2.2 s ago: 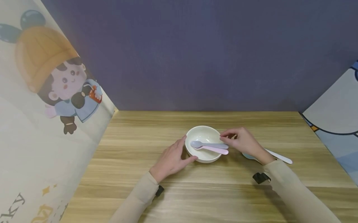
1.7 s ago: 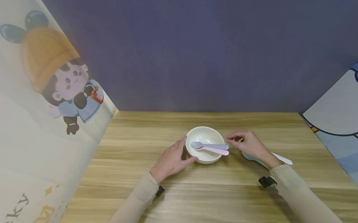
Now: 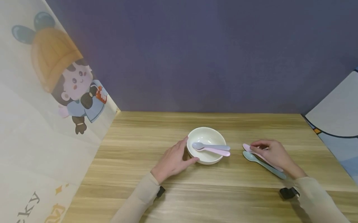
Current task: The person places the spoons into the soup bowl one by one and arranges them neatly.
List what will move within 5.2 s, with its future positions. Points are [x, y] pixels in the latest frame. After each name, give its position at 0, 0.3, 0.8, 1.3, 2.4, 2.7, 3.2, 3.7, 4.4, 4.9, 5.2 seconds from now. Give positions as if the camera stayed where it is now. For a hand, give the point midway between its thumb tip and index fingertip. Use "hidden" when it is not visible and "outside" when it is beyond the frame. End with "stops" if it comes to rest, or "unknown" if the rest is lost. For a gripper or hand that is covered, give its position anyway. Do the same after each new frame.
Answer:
right hand: [253, 148] [257, 149] [264, 148] [266, 149] [271, 155] [271, 155] [271, 155] [271, 154] [270, 154] stops

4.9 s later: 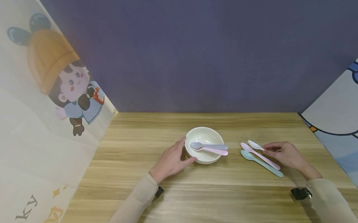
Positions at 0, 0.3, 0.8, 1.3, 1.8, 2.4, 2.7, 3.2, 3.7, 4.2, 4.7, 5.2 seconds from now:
white plastic spoon: [268, 152] [268, 151] [266, 150] [263, 149] [261, 148] [258, 147] [256, 147] [254, 145] [251, 144] [248, 144] [245, 144] [243, 144]
right hand: [266, 152] [265, 151] [262, 151] [260, 149] [258, 148] [255, 147] [253, 147] [251, 146] [248, 145] [245, 144] [241, 144] [239, 144]

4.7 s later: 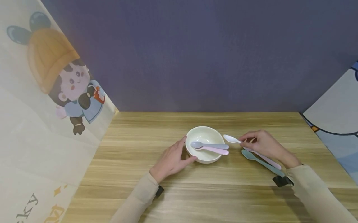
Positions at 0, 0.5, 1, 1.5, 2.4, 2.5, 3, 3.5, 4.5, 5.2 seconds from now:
white plastic spoon: [246, 143] [243, 143] [239, 142] [235, 141] [227, 140] [226, 140] [221, 140] [217, 142] [211, 143] [210, 143]
right hand: [242, 144] [240, 143] [236, 143] [231, 142] [223, 142] [222, 142] [216, 142] [213, 142] stops

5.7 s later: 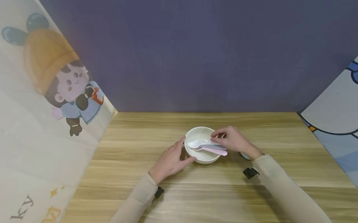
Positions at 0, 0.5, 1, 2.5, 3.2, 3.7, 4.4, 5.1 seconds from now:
left hand: [191, 147] [197, 141] [197, 141] [189, 150] stops
right hand: [213, 140] [222, 132] [230, 131] [244, 150] [252, 155] [255, 157] [256, 160] [256, 160]

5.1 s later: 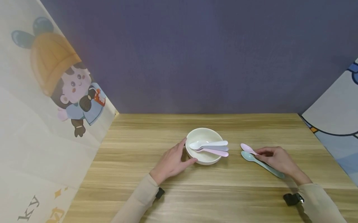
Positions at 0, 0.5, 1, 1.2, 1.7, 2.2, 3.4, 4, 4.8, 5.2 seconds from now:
pink plastic spoon: [261, 157] [261, 156] [260, 155] [260, 155] [260, 153] [259, 152] [255, 147] [251, 143] [246, 140] [242, 138]
right hand: [257, 156] [258, 156] [258, 155] [258, 154] [257, 153] [256, 152] [253, 147] [248, 143] [242, 140] [239, 139]

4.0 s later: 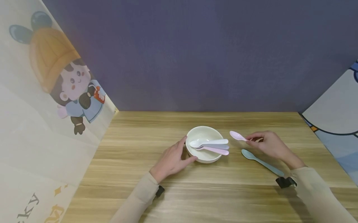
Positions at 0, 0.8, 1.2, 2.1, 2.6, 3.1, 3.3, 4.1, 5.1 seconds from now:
pink plastic spoon: [252, 142] [246, 138] [243, 137] [236, 134] [232, 134] [227, 135] [225, 135] [217, 137] [211, 141]
right hand: [249, 142] [243, 139] [240, 137] [233, 135] [229, 136] [223, 136] [221, 136] [213, 138] [209, 142]

